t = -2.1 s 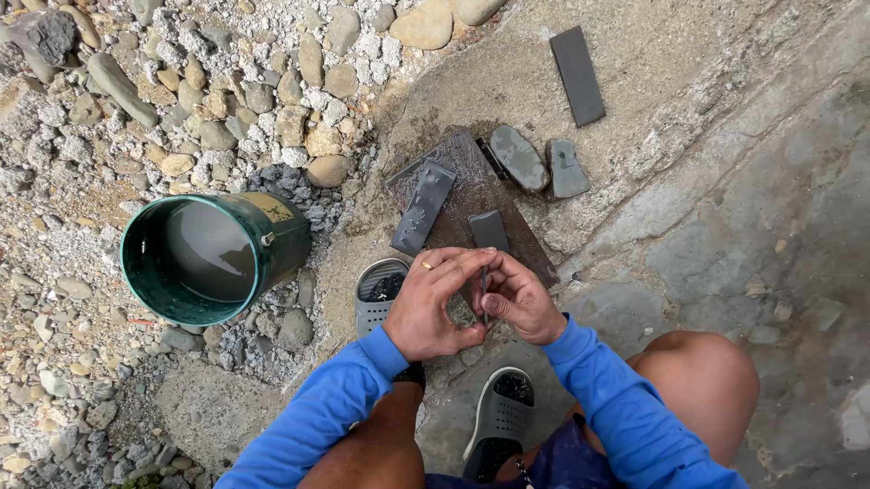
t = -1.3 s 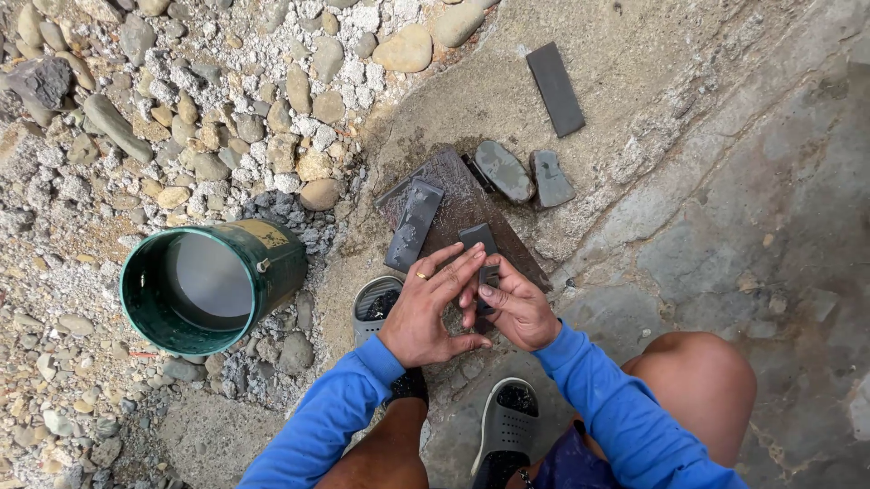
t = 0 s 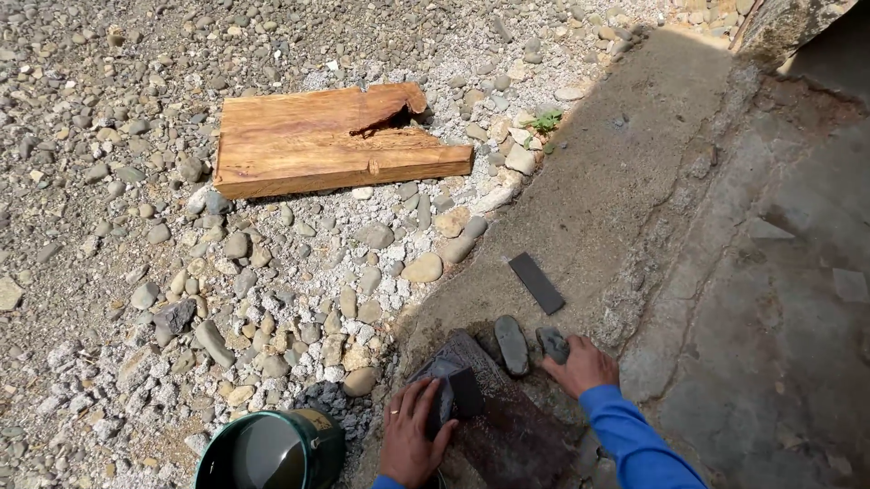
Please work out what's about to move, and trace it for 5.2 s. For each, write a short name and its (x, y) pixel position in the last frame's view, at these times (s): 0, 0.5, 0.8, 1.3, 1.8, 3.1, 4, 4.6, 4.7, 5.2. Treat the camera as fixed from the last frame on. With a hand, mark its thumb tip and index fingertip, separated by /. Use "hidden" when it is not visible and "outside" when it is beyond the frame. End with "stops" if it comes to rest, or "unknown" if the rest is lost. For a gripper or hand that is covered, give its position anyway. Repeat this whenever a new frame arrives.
small metal planer blade in holder: hidden hidden hidden hidden (548, 397) (542, 379) (553, 405) (558, 416) (557, 396) (550, 378)
gray-green wedge-shaped whetstone: (553, 345) (475, 419) (390, 417) (207, 412) (507, 371) (510, 357) stops
left hand: (453, 428)/(435, 380) (322, 460)/(293, 448) outside outside (537, 443)/(505, 365) (535, 431)/(520, 359) stops
right hand: (544, 362)/(566, 347) (472, 412)/(486, 392) (270, 488)/(260, 485) (228, 421)/(243, 422) (551, 405)/(560, 367) (541, 382)/(558, 363) (549, 409)/(569, 391) (553, 407)/(574, 392) (553, 400)/(575, 386) (546, 378)/(568, 363)

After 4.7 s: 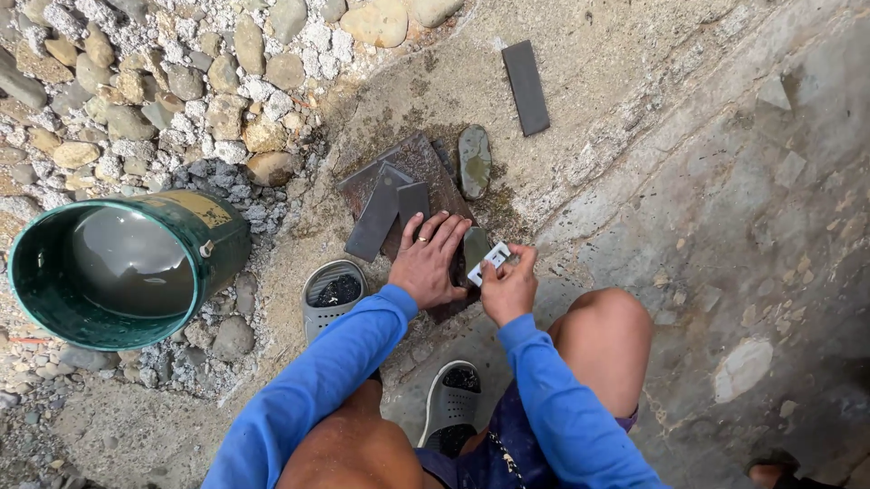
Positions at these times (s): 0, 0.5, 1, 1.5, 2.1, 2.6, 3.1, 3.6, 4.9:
small metal planer blade in holder: (489, 264) (487, 246) (481, 289) (484, 248) (486, 261) (488, 258) (493, 268) (489, 249) (484, 242)
right hand: (485, 267)/(510, 256) (483, 246)/(509, 233) (479, 280)/(502, 264) (483, 251)/(497, 233) (485, 257)/(503, 241) (486, 252)/(511, 239) (487, 269)/(511, 258) (483, 242)/(510, 234) (472, 251)/(500, 227)

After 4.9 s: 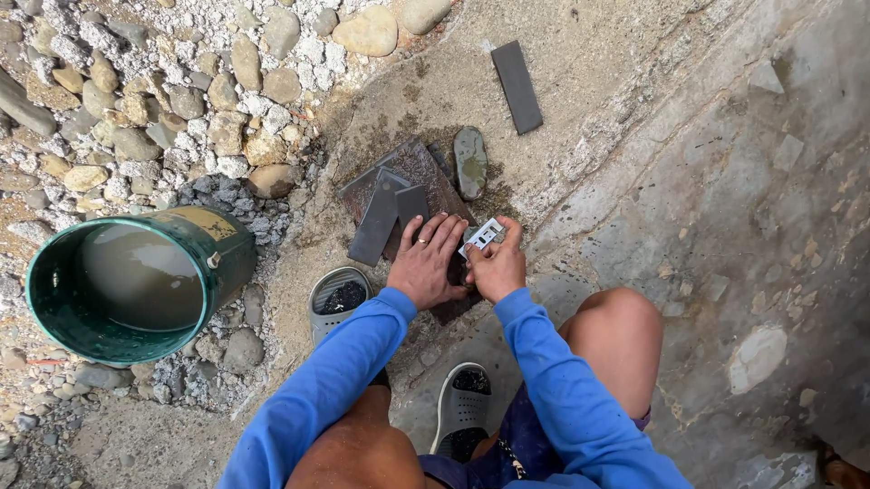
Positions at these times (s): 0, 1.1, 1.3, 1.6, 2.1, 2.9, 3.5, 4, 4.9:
small metal planer blade in holder: (481, 238) (489, 228) (491, 267) (491, 271) (485, 241) (480, 256) (481, 241) (482, 272) (479, 246)
left hand: (467, 290)/(461, 221) (466, 294)/(461, 222) (464, 292)/(460, 218) (469, 291)/(458, 219) (471, 293)/(457, 222) (465, 296)/(457, 221) (470, 281)/(467, 256) (469, 293)/(459, 220) (464, 298)/(453, 226)
right hand: (470, 247)/(496, 222) (475, 233)/(504, 212) (478, 273)/(505, 252) (478, 277)/(505, 256) (472, 249)/(499, 225) (470, 265)/(492, 240) (475, 253)/(493, 226) (476, 281)/(497, 249) (472, 252)/(492, 229)

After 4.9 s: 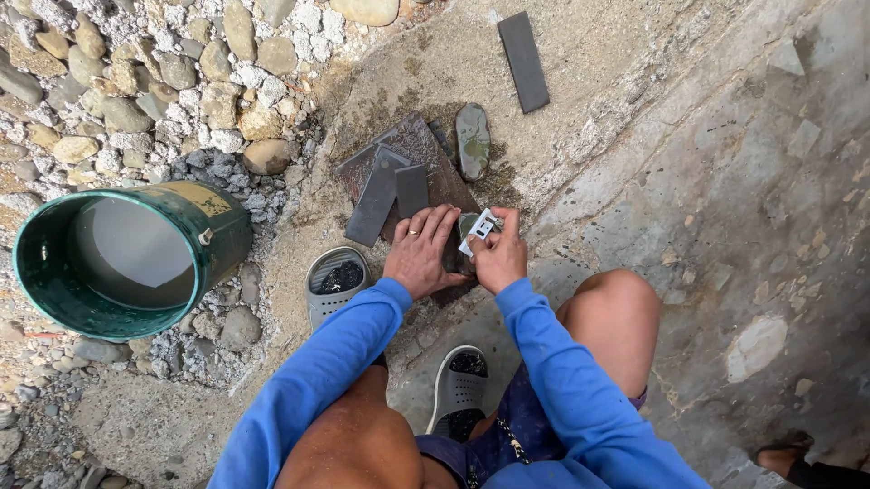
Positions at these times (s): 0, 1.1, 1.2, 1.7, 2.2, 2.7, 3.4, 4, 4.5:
small metal planer blade in holder: (478, 232) (486, 231) (487, 260) (481, 228) (481, 249) (479, 251) (483, 254) (489, 259) (476, 226)
right hand: (472, 238)/(493, 215) (476, 239)/(505, 220) (478, 264)/(507, 244) (470, 231)/(499, 213) (472, 253)/(500, 233) (472, 258)/(495, 234) (474, 262)/(499, 241) (478, 254)/(508, 239) (467, 231)/(498, 215)

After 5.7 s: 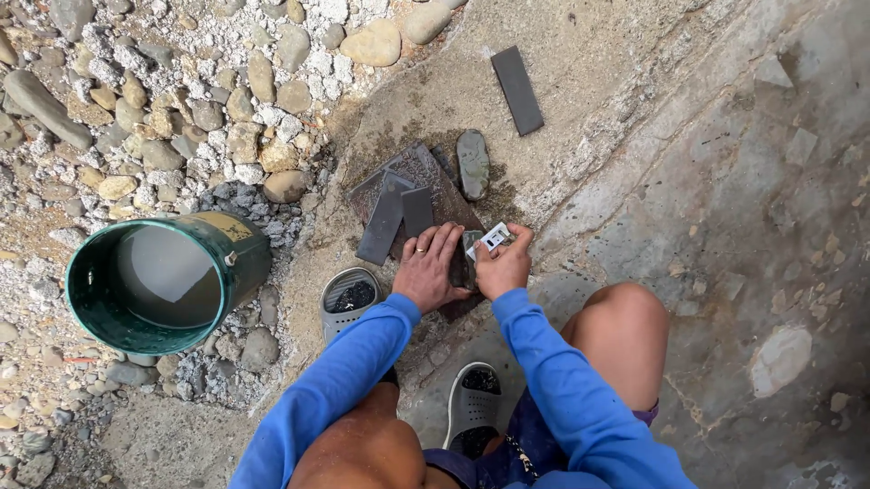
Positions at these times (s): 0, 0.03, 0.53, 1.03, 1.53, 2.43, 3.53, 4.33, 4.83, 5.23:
small metal planer blade in holder: (489, 242) (492, 252) (496, 258) (480, 253) (480, 287) (487, 234) (491, 231) (491, 259) (484, 279) (484, 267)
right hand: (480, 254)/(512, 238) (482, 259)/(513, 243) (482, 256)/(514, 240) (471, 265)/(495, 245) (478, 280)/(498, 260) (483, 241)/(505, 223) (485, 239)/(509, 222) (485, 261)/(510, 246) (479, 280)/(501, 263) (480, 270)/(497, 250)

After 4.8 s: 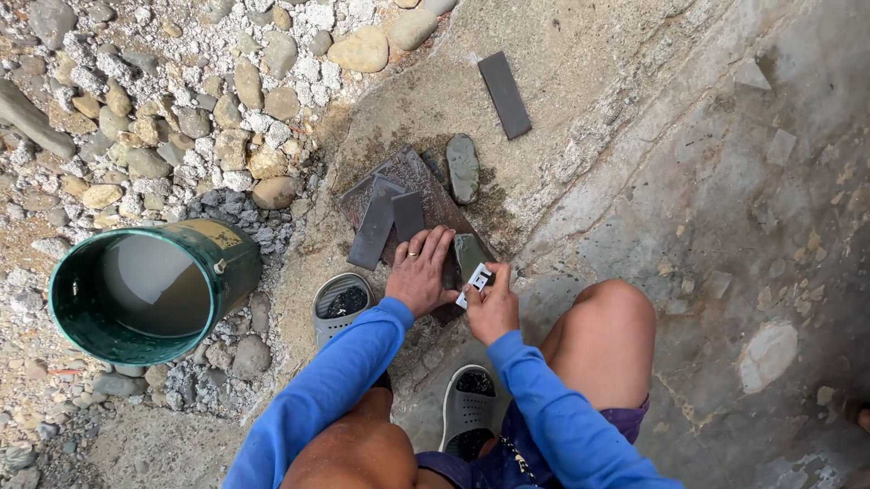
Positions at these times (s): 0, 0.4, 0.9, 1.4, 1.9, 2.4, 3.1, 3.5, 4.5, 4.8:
small metal planer blade in holder: (473, 285) (472, 273) (475, 239) (485, 282) (478, 261) (473, 243) (475, 284) (484, 285) (484, 270) (475, 277)
right hand: (468, 286)/(489, 268) (468, 277)/(485, 255) (471, 240)/(492, 221) (479, 276)/(501, 257) (470, 261)/(492, 241) (468, 244)/(489, 226) (471, 280)/(490, 260) (477, 280)/(500, 262) (490, 284)/(493, 283) (477, 302)/(477, 288)

